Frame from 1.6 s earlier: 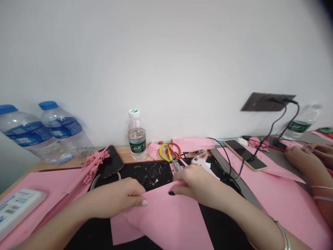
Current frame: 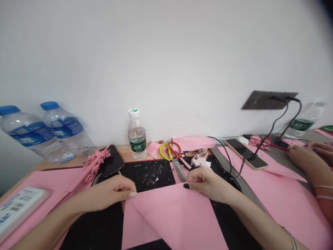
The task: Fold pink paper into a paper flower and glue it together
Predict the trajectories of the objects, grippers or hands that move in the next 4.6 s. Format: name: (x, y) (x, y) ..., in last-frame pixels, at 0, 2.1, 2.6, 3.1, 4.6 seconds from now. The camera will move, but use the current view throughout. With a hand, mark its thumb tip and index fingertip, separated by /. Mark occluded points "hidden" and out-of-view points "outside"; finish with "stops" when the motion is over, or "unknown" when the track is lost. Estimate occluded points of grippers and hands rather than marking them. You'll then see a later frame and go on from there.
large pink paper sheet: (171, 216) (142, 217) (145, 214) (143, 212) (140, 213)
right hand: (186, 183)/(195, 191) (172, 174)/(170, 174) (172, 171)/(172, 170) (175, 179)/(173, 182) (177, 181)/(179, 185)

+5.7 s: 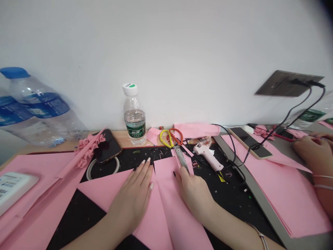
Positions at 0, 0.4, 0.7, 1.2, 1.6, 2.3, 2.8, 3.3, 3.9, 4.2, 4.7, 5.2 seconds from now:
large pink paper sheet: (130, 198) (131, 198) (132, 199) (134, 185) (132, 185) (132, 183) (131, 184) (130, 183) stops
pink paper strip: (177, 205) (179, 205) (181, 206) (180, 196) (177, 195) (178, 194) (176, 195) (176, 194) (178, 194) (176, 194) (178, 194) (188, 188)
left hand: (150, 185)/(152, 168) (150, 185)/(152, 167) (150, 185)/(152, 168) (154, 188)/(154, 169) (153, 188)/(154, 169) (157, 202)/(157, 179) (156, 202)/(158, 179) (156, 203)/(158, 179) (160, 211)/(160, 182) (160, 218)/(160, 182) (162, 218)/(161, 182) (164, 219)/(161, 183)
right hand: (179, 175)/(181, 178) (180, 175)/(182, 177) (182, 178)/(189, 188) (182, 171)/(184, 177) (182, 177)/(185, 181) (187, 181)/(189, 182) (188, 185)/(191, 187) (189, 185)/(192, 189) (190, 186)/(192, 193) (189, 190)/(194, 197) (190, 194)/(195, 199) (199, 191)/(204, 200)

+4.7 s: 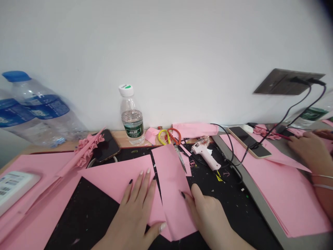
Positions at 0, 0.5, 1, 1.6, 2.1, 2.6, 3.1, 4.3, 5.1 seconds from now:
large pink paper sheet: (126, 180) (127, 179) (127, 178) (126, 180) (127, 180) (129, 182) (129, 183) (134, 178) (119, 175)
pink paper strip: (174, 192) (185, 187) (182, 162) (159, 159) (159, 158) (175, 136) (202, 198) stops
red and yellow scissors: (172, 141) (172, 141) (172, 141) (172, 141) (174, 146) (199, 138) (194, 122) (183, 177) (201, 167)
left hand: (159, 216)/(158, 181) (160, 217)/(158, 181) (160, 223)/(158, 180) (159, 229)/(161, 195) (160, 233)/(164, 200) (161, 233)/(167, 208) (152, 220)/(166, 212) (154, 204)/(155, 205) (168, 193)/(171, 233)
right hand: (186, 193)/(191, 198) (195, 190)/(200, 199) (196, 162)/(202, 173) (199, 157)/(196, 161) (170, 136)/(170, 133) (187, 110)/(190, 115) (192, 122)/(189, 119) (182, 182)/(185, 178) (186, 173)/(194, 175)

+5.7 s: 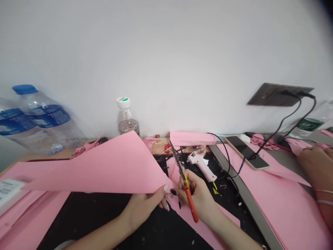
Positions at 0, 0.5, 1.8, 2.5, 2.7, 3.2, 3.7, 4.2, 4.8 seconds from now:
large pink paper sheet: (107, 169) (85, 183) (102, 170) (102, 171) (103, 171) (98, 172) (103, 174) stops
red and yellow scissors: (185, 183) (188, 176) (181, 186) (182, 187) (182, 187) (181, 188) (182, 191) (182, 187) (181, 191)
left hand: (169, 185)/(170, 200) (158, 177)/(164, 192) (147, 171)/(156, 179) (148, 171)/(155, 179) (148, 172)/(156, 178) (148, 173)/(156, 181) (151, 176)/(157, 189) (152, 178)/(157, 192) (154, 180)/(159, 194)
right hand: (171, 190)/(185, 188) (185, 187)/(192, 184) (179, 195)/(192, 188) (178, 197)/(194, 189) (179, 196)/(195, 190) (180, 199)/(192, 192) (179, 200)/(193, 194) (182, 201)/(191, 191) (183, 203)/(191, 195)

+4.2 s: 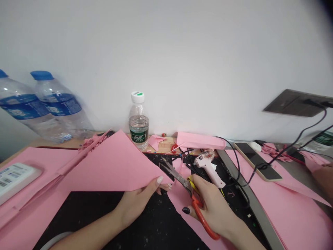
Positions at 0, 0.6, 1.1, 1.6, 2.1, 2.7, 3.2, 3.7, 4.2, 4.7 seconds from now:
large pink paper sheet: (113, 169) (112, 168) (112, 166) (111, 170) (113, 171) (116, 180) (129, 198) (146, 197) (161, 197) (172, 189)
red and yellow scissors: (191, 192) (189, 196) (189, 194) (187, 196) (188, 196) (210, 162) (173, 142) stops
left hand: (160, 178)/(164, 193) (162, 180)/(166, 195) (162, 180)/(166, 195) (162, 184)/(165, 199) (163, 186)/(166, 202) (160, 190)/(163, 206) (162, 242)/(162, 236) unknown
right hand: (189, 205)/(199, 196) (190, 208)/(199, 201) (186, 207)/(200, 203) (190, 211)/(197, 203) (185, 207)/(199, 204) (211, 168)/(220, 169) (179, 144)/(174, 139) (180, 154)/(174, 151) (177, 192)/(172, 181) (184, 190)/(188, 175)

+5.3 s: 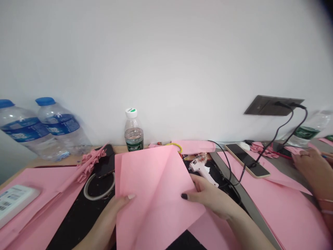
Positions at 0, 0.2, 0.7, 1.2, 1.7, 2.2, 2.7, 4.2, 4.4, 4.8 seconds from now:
large pink paper sheet: (155, 196) (158, 200) (163, 208) (163, 209) (160, 210) (166, 186) (163, 197) stops
left hand: (133, 194)/(137, 193) (135, 197)/(138, 194) (136, 196)/(140, 173) (154, 240)/(164, 204) (155, 242)/(166, 208) (167, 222)/(174, 195) (147, 202)/(159, 185) (148, 212)/(157, 185) (149, 219)/(158, 189) (147, 228)/(158, 188)
right hand: (185, 195)/(177, 179) (183, 187)/(174, 177) (183, 195)/(174, 182) (182, 193)/(174, 177) (172, 181)/(166, 175) (183, 166)/(175, 163) (176, 200)/(160, 183) (170, 218)/(152, 209) (168, 222)/(151, 211) (169, 230)/(150, 215)

